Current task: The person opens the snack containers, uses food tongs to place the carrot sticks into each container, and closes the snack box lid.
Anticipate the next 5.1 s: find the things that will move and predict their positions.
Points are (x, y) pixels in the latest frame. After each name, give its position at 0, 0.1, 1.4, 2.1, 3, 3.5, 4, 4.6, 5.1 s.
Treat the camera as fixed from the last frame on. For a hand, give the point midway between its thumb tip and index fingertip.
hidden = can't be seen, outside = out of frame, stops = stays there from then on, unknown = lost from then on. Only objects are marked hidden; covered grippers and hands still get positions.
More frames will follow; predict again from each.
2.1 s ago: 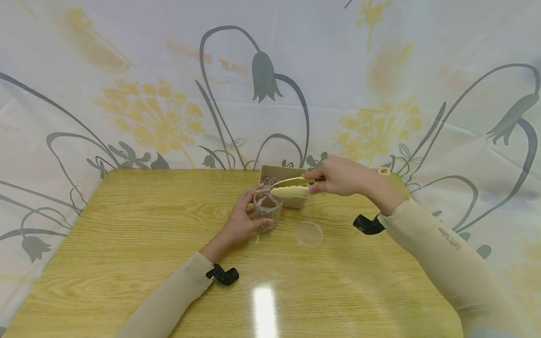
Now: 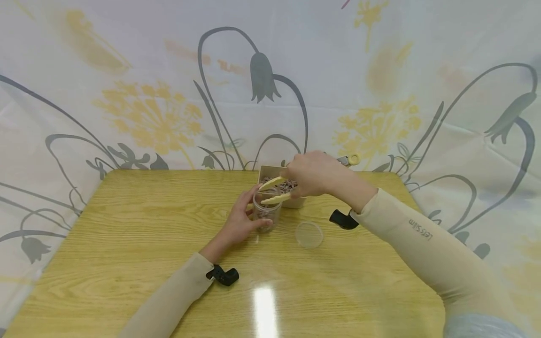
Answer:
yellow-tipped food tongs: (282, 194) (282, 194) (292, 191) (298, 181) (296, 187) (295, 185) (298, 179) (301, 176) (303, 170)
bunch of purple carrot sticks: hidden hidden hidden hidden hidden hidden (279, 181) (279, 177) (278, 169)
right hand: (293, 191) (292, 192) (301, 181) (306, 178) (302, 181) (303, 182) (306, 177) (309, 175) (311, 169)

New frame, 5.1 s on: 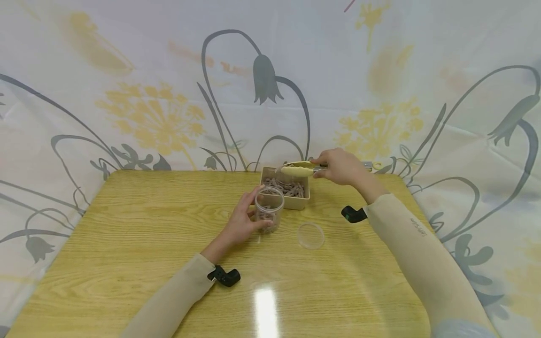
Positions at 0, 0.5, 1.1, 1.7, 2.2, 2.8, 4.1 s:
yellow-tipped food tongs: (305, 171) (308, 167) (306, 177) (295, 183) (286, 188) (277, 198) (296, 191)
bunch of purple carrot sticks: (280, 170) (281, 167) (274, 181) (265, 189) (264, 195) hidden hidden
right hand: (313, 170) (319, 166) (318, 175) (305, 180) (296, 185) (290, 192) (307, 184)

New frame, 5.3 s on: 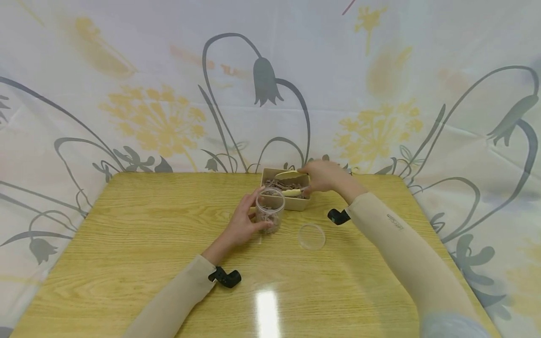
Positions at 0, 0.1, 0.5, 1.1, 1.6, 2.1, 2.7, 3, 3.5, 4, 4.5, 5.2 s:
yellow-tipped food tongs: (295, 191) (294, 191) (291, 189) (294, 188) (295, 186) (298, 180) (300, 177) (299, 176) (299, 171) (297, 180) (292, 189) (289, 192)
bunch of purple carrot sticks: hidden hidden hidden hidden (276, 185) (275, 179) (276, 174) (277, 170) (274, 163) (269, 174) (264, 186) (262, 192)
right hand: (301, 183) (300, 184) (296, 186) (300, 185) (302, 184) (305, 180) (308, 177) (309, 176) (309, 171) (307, 179) (302, 187) (297, 190)

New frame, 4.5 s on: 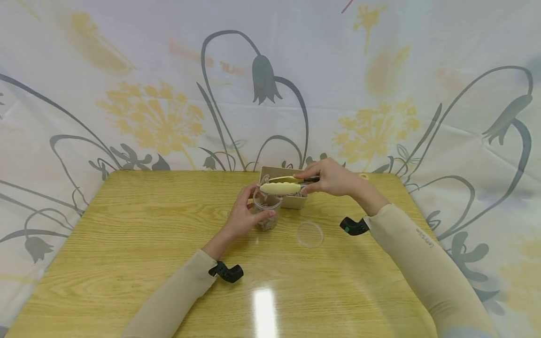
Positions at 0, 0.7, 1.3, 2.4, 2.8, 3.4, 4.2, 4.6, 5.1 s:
yellow-tipped food tongs: (291, 187) (288, 190) (287, 193) (301, 179) (303, 187) (296, 187) (299, 182) (303, 176) (308, 171)
bunch of purple carrot sticks: hidden hidden hidden hidden hidden hidden (276, 182) (276, 175) (279, 170)
right hand: (301, 185) (295, 188) (296, 189) (311, 175) (312, 180) (303, 186) (308, 181) (313, 176) (318, 173)

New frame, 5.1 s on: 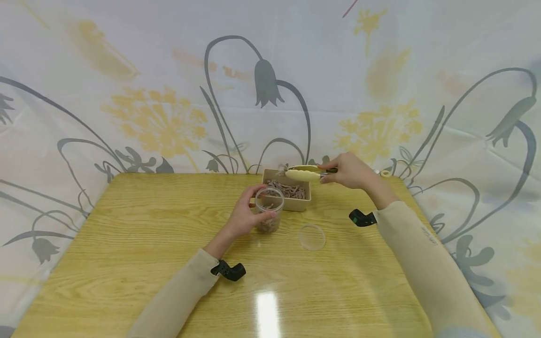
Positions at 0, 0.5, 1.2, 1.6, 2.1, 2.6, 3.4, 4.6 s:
yellow-tipped food tongs: (310, 174) (309, 179) (300, 193) (298, 193) (299, 190) (301, 182) (292, 187) (288, 190)
bunch of purple carrot sticks: (281, 172) (277, 177) (269, 194) (267, 194) hidden hidden hidden hidden
right hand: (320, 175) (320, 180) (310, 192) (309, 190) (310, 187) (311, 180) (297, 181) (293, 187)

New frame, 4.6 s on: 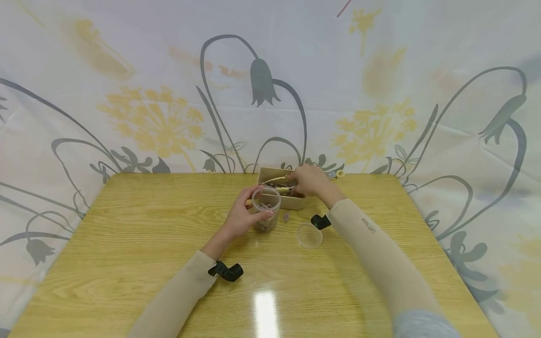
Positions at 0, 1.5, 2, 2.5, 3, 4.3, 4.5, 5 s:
yellow-tipped food tongs: (285, 189) (292, 177) (294, 172) (293, 174) (289, 187) (287, 195) stops
bunch of purple carrot sticks: hidden (271, 173) (272, 167) (269, 167) (265, 184) (263, 193) (263, 194) hidden
right hand: (289, 186) (299, 176) (302, 171) (302, 172) (299, 183) (296, 192) (297, 193) (297, 189)

